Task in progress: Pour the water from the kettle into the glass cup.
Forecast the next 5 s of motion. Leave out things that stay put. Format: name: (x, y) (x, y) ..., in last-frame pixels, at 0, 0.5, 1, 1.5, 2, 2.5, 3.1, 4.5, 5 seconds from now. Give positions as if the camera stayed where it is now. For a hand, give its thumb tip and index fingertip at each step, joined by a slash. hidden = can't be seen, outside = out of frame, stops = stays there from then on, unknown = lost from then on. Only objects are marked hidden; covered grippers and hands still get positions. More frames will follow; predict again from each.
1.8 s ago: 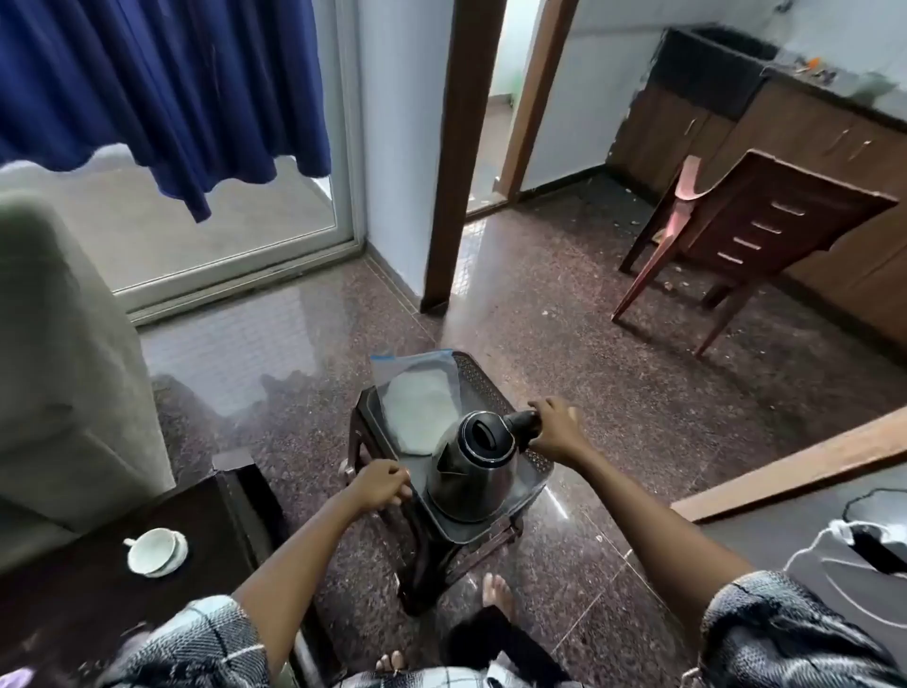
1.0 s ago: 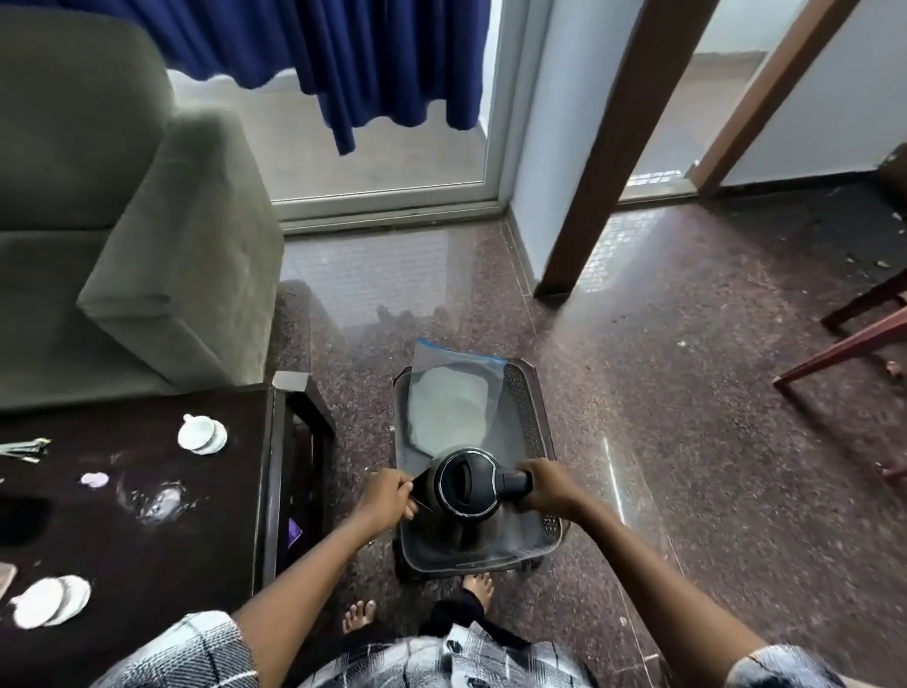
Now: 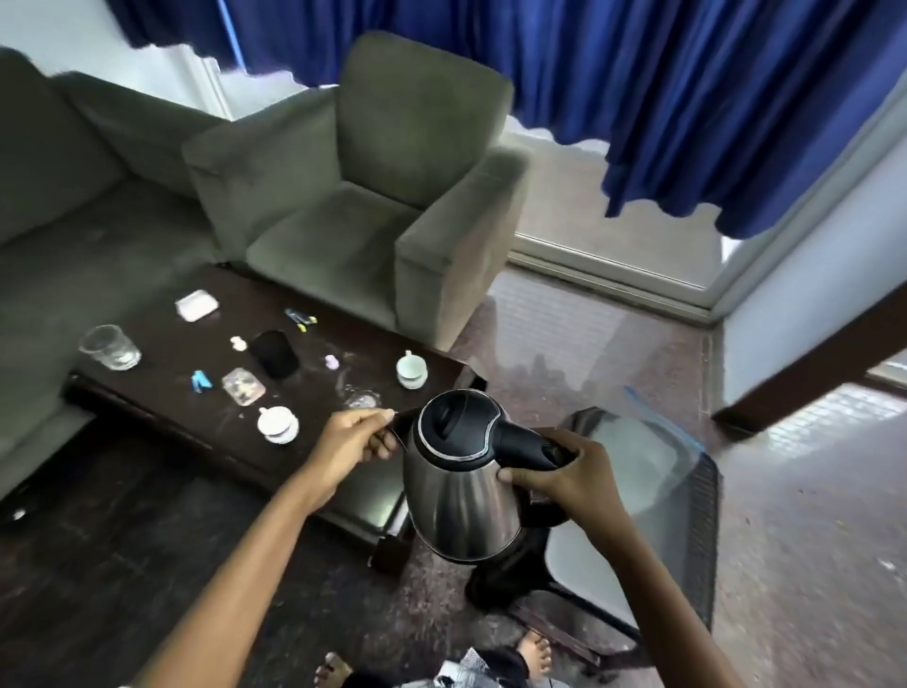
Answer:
steel electric kettle with black handle: (465, 477) (172, 455) (43, 386) outside outside (34, 309) (48, 314) (37, 322) (40, 325)
left hand: (390, 414)/(401, 421) (116, 389)/(119, 401) (0, 341)/outside (1, 301)/outside (7, 301)/(24, 310) (22, 320)/(45, 319) (28, 350)/(72, 340) stops
right hand: (499, 480)/(516, 447) (189, 448)/(211, 414) (55, 376)/(78, 347) (10, 318)/(32, 302) (0, 297)/(5, 276) (30, 309)/(63, 302) (40, 316)/(71, 307) (32, 320)/(65, 313) (33, 323)/(68, 316)

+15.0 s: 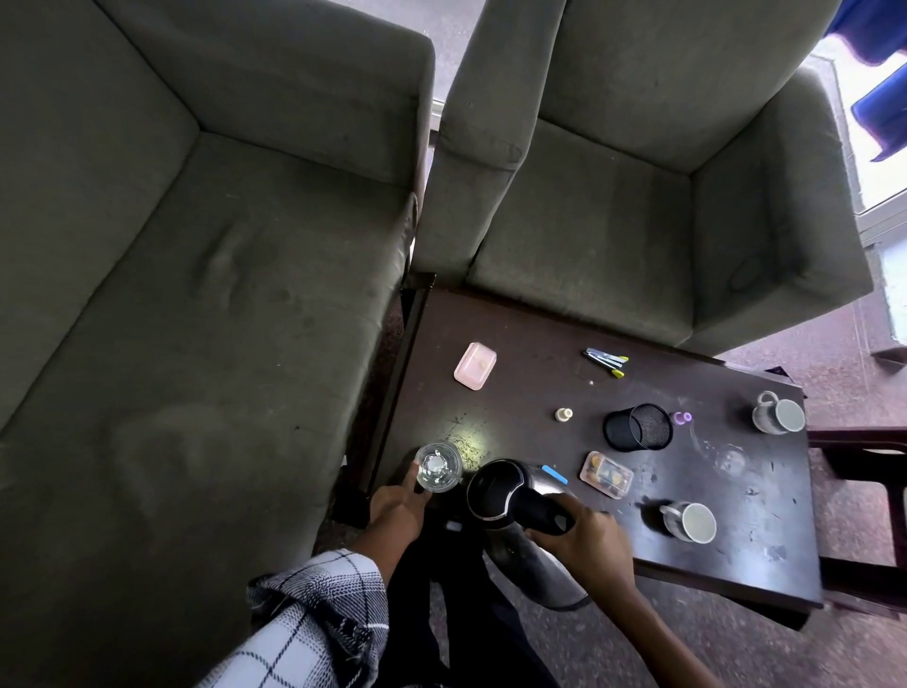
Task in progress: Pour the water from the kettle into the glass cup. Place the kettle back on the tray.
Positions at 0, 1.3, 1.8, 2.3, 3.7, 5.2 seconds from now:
steel electric kettle with black handle: (526, 531) (518, 530) (515, 531) (520, 532) (528, 525) outside
left hand: (395, 516)/(432, 485) (405, 507)/(426, 472) (398, 514)/(433, 477) (410, 510)/(423, 475) (428, 500)/(429, 489) outside
right hand: (525, 531)/(539, 504) (514, 526)/(527, 499) (512, 529)/(523, 501) (518, 533)/(530, 511) (539, 543)/(558, 505) outside

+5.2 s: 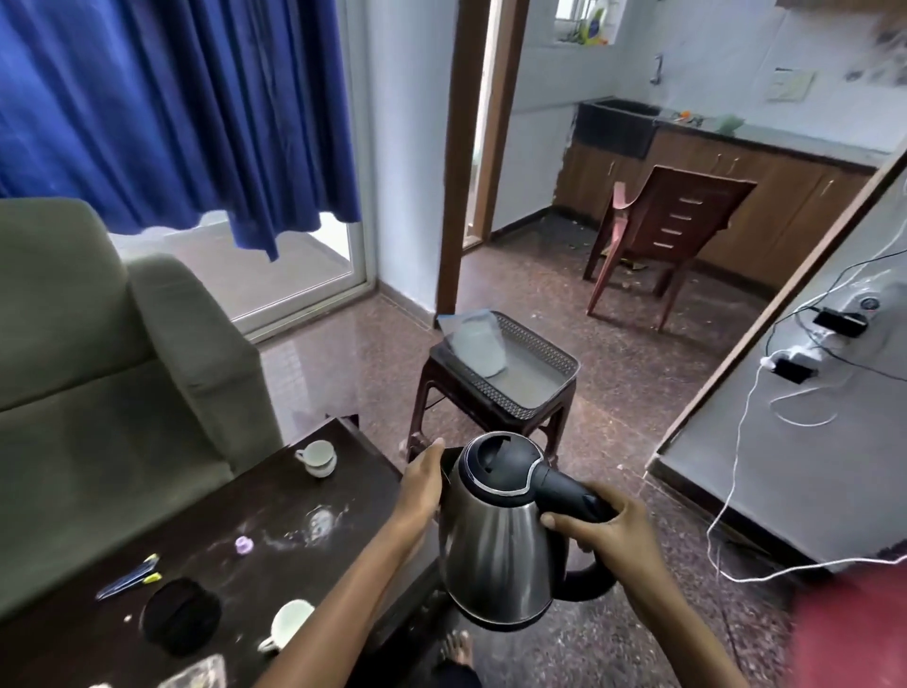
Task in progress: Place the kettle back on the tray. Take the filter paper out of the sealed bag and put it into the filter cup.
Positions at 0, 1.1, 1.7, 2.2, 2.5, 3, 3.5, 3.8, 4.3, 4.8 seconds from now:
steel electric kettle with black handle: (500, 531) (541, 333) (526, 374) (533, 358) (528, 355) (528, 355) (528, 355) hidden hidden hidden
clear zip bag with blue seal: (475, 342) (475, 342) (475, 342) (475, 342) (478, 343) (466, 326) (396, 436) (328, 534) (168, 650) outside
white filter paper: (478, 346) (478, 346) (478, 346) (478, 346) (481, 347) (473, 330) (403, 450) (339, 555) (167, 684) outside
left hand: (441, 439)/(462, 464) (506, 321)/(512, 317) (499, 373)/(499, 381) (509, 341)/(510, 349) (493, 331)/(496, 332) (479, 355)/(483, 349) (419, 462)/(412, 463) (364, 566)/(344, 561) outside outside
right hand: (538, 530)/(552, 495) (579, 302)/(563, 291) (560, 326)/(538, 322) (562, 316)/(543, 325) (511, 312)/(505, 314) (478, 300)/(480, 293) (455, 392)/(465, 379) (408, 472)/(409, 467) (204, 489)/(170, 535) outside

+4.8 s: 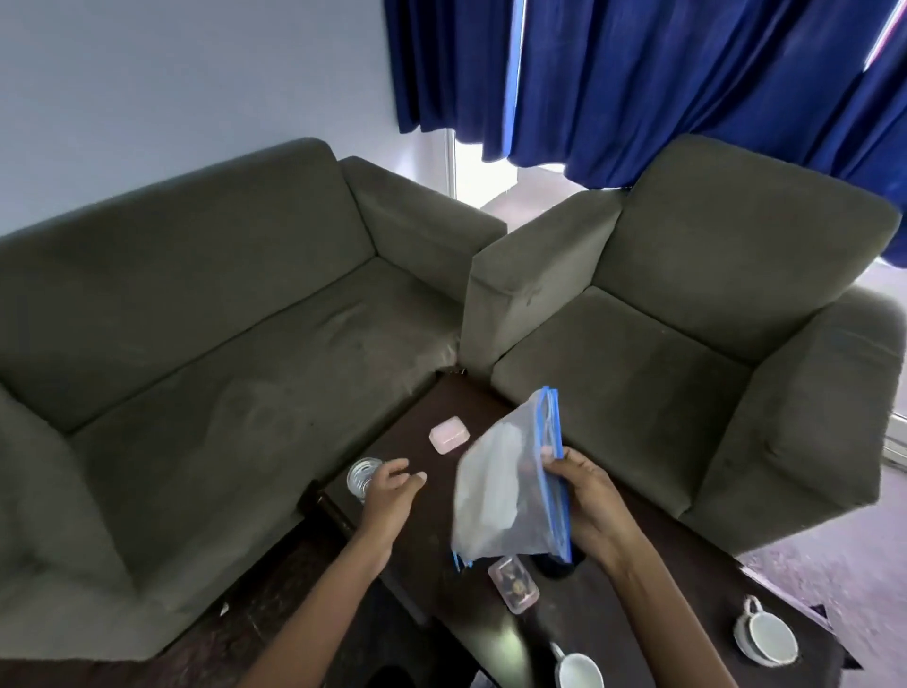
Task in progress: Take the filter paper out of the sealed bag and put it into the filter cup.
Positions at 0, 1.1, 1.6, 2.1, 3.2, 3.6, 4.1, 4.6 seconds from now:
clear zip bag with blue seal: (510, 479) (482, 408) (492, 417) (486, 421) (462, 426) (443, 425) (440, 441) (440, 448)
white filter paper: (489, 482) (487, 417) (501, 430) (507, 426) (505, 407) (538, 444) (565, 523) (549, 471)
left hand: (425, 473)/(416, 464) (459, 400)/(493, 377) (481, 423)/(510, 385) (495, 428)/(514, 387) (510, 420)/(504, 387) (451, 426)/(474, 414) (482, 482)/(487, 480) (524, 405)/(557, 453)
right hand: (537, 457)/(530, 456) (537, 437)/(526, 415) (535, 413)/(535, 426) (538, 415)/(526, 425) (525, 414)/(526, 418) (583, 455)/(581, 445) (618, 541)/(609, 533) (600, 466)/(585, 461)

